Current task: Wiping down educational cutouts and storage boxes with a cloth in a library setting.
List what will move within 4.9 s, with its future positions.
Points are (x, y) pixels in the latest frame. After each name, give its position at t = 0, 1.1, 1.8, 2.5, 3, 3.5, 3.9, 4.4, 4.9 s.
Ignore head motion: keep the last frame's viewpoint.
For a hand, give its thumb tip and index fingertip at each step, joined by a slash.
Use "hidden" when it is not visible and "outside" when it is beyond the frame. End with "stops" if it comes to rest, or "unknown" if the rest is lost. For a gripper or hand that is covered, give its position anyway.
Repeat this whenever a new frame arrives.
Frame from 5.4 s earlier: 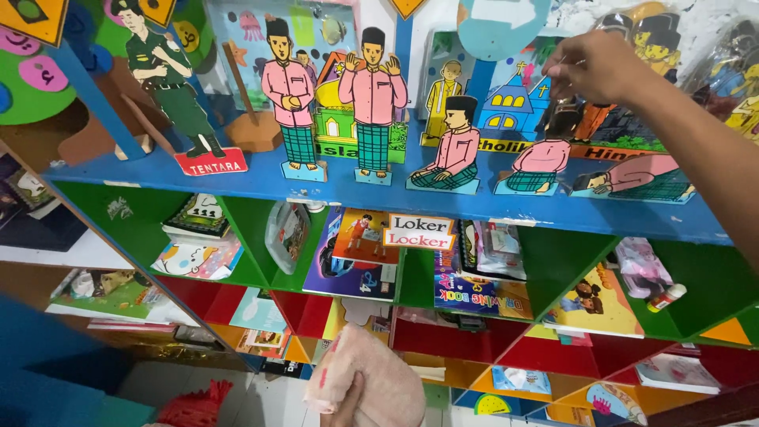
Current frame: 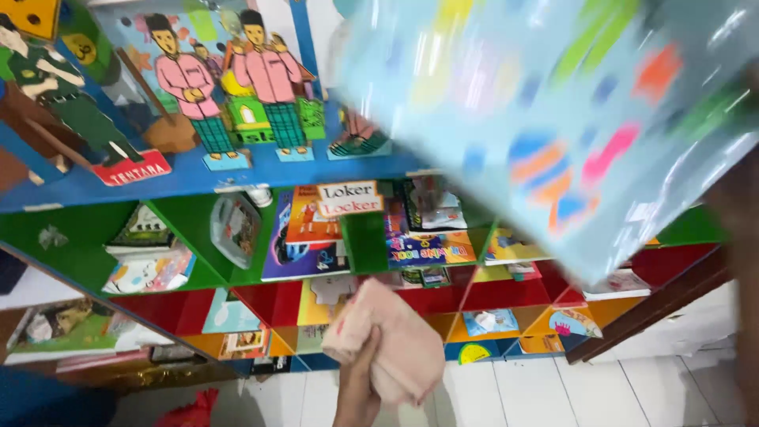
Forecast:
pink cloth: (387, 339) (453, 369) (452, 270) (511, 327) (558, 313) (464, 286) (451, 289) (563, 315) (486, 311)
light blue box with fish pictures: (551, 113) (507, 290) (497, 312) (518, 296) (458, 309) (536, 295) (500, 292) (472, 315) (505, 297)
left hand: (376, 328)/(360, 310) (421, 336)/(422, 315) (432, 260)/(411, 252) (512, 327)/(537, 305) (545, 315)/(570, 289) (470, 304)/(466, 267) (464, 304)/(450, 262) (555, 318)/(572, 304) (476, 319)/(513, 297)
right hand: (723, 121)/(701, 111) (593, 307)/(548, 278) (547, 323)/(535, 322) (579, 319)/(542, 283) (541, 329)/(533, 325) (615, 317)/(578, 268) (569, 304)/(543, 284) (560, 306)/(534, 281) (579, 302)/(546, 282)

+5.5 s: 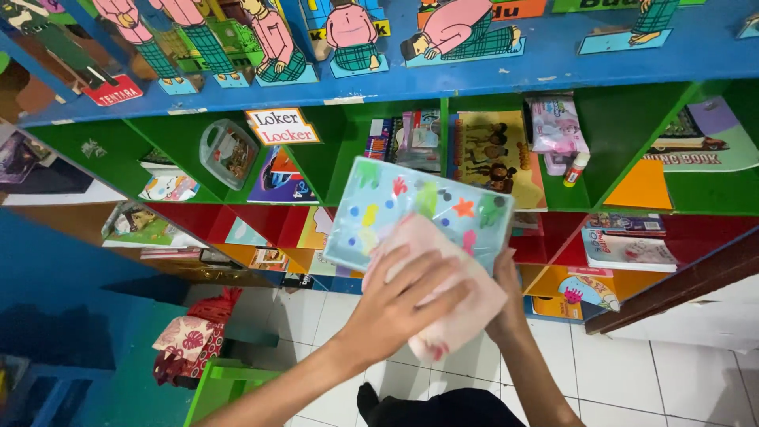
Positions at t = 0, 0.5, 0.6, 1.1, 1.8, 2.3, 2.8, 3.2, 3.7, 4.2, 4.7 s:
pink cloth: (439, 288) (310, 228) (284, 193) (325, 213) (413, 252) (376, 241) (427, 246) (369, 241) (410, 250) (377, 244) (390, 233)
light blue box with fish pictures: (419, 221) (436, 235) (430, 238) (432, 259) (472, 261) (440, 264) (403, 270) (439, 263) (454, 269) (436, 266) (439, 264)
left hand: (443, 290)/(464, 280) (319, 227)/(319, 208) (306, 205)/(298, 176) (331, 211)/(331, 186) (416, 264)/(434, 231) (380, 253)/(389, 215) (430, 268)/(438, 225) (370, 252)/(382, 212) (408, 259)/(426, 222) (366, 252)/(390, 213) (377, 246)/(398, 205)
right hand: (508, 251)/(479, 234) (503, 274)/(502, 237) (498, 282)/(495, 245) (511, 297)/(494, 267) (484, 287)/(471, 276) (502, 283)/(487, 270) (473, 275)/(467, 274) (509, 281)/(498, 271) (479, 280)/(476, 272) (494, 283)/(491, 267) (497, 267)/(480, 248)

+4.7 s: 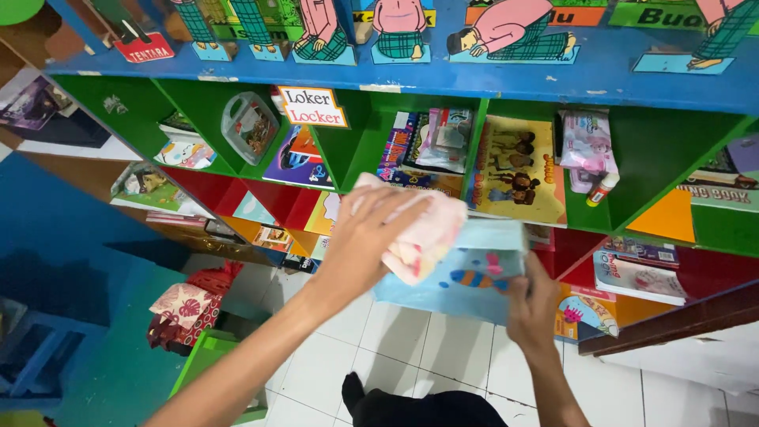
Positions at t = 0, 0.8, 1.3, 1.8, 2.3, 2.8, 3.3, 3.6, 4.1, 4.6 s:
pink cloth: (415, 230) (427, 235) (440, 210) (445, 254) (437, 216) (415, 197) (365, 160) (362, 185) (429, 295) (386, 209)
light blue box with fish pictures: (457, 268) (486, 234) (474, 251) (497, 226) (484, 238) (460, 247) (446, 258) (476, 222) (501, 211) (479, 232)
left hand: (399, 242)/(429, 203) (431, 255)/(433, 198) (440, 231)/(445, 172) (443, 267)/(452, 210) (437, 237)/(439, 175) (417, 214)/(416, 162) (362, 186)/(363, 149) (365, 206)/(362, 175) (449, 295)/(436, 251) (395, 226)/(388, 201)
right hand: (518, 278)/(499, 257) (551, 240)/(495, 233) (541, 236)/(481, 237) (548, 236)/(488, 233) (544, 237)/(488, 237) (543, 235)/(484, 240) (515, 299)/(488, 266) (493, 302)/(496, 253) (496, 276)/(499, 242) (477, 301)/(488, 258)

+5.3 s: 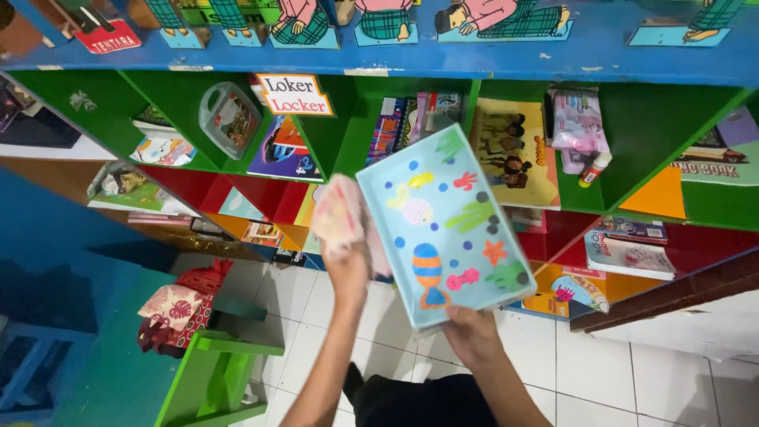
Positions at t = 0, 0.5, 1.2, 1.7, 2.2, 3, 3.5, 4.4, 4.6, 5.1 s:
pink cloth: (344, 218) (387, 266) (340, 263) (289, 234) (275, 218) (284, 226) (290, 245) (303, 215) (308, 253) (349, 296)
light blue box with fish pictures: (445, 227) (480, 194) (435, 188) (394, 208) (407, 246) (412, 254) (420, 239) (424, 243) (445, 227) (455, 245)
left hand: (364, 234)/(349, 215) (401, 273)/(388, 242) (361, 272)/(342, 244) (304, 247)/(295, 220) (290, 226)/(279, 197) (297, 235)/(277, 209) (310, 256)/(297, 221) (313, 237)/(301, 204) (324, 261)/(316, 219) (333, 265)/(355, 257)
right hand: (449, 305)/(461, 256) (452, 264)/(477, 226) (407, 277)/(427, 236) (435, 286)/(403, 218) (391, 296)/(410, 253) (375, 306)/(407, 266) (378, 286)/(414, 250) (381, 290)/(415, 254) (401, 269)/(436, 234) (400, 279)/(429, 247)

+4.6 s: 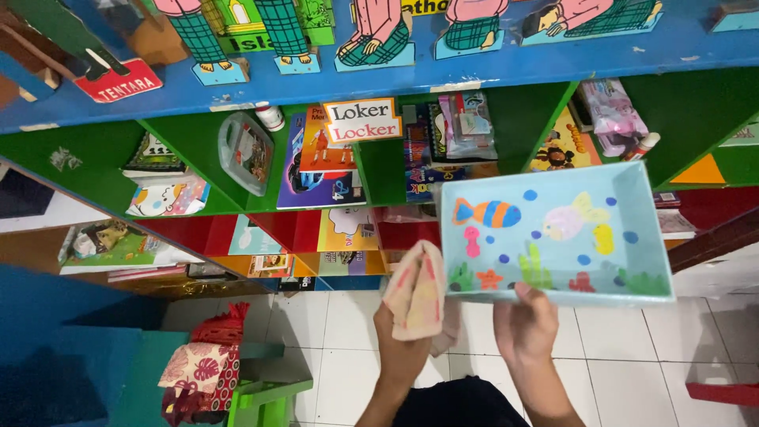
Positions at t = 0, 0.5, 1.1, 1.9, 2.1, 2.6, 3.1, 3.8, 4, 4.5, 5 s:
pink cloth: (419, 293) (449, 325) (424, 305) (392, 279) (404, 272) (450, 258) (450, 272) (450, 296) (474, 306) (434, 300) (431, 291)
light blue box with fish pictures: (551, 235) (558, 250) (511, 251) (499, 284) (508, 301) (530, 271) (529, 262) (562, 234) (589, 216) (551, 242) (554, 289)
left hand: (440, 298)/(416, 254) (429, 296)/(435, 280) (400, 271)/(408, 258) (404, 253)/(395, 241) (422, 257)/(402, 238) (474, 275)/(455, 233) (463, 275)/(449, 240) (468, 296)/(436, 270) (481, 301)/(453, 291) (469, 294)/(440, 261) (467, 299)/(446, 264)
right hand: (516, 287)/(535, 242) (505, 297)/(525, 257) (538, 311)/(536, 256) (613, 307)/(538, 257) (557, 308)/(551, 243) (581, 272)/(578, 230) (585, 267)/(574, 228) (614, 258)/(606, 218) (618, 264)/(620, 227) (678, 264)/(642, 209) (644, 256)/(619, 211)

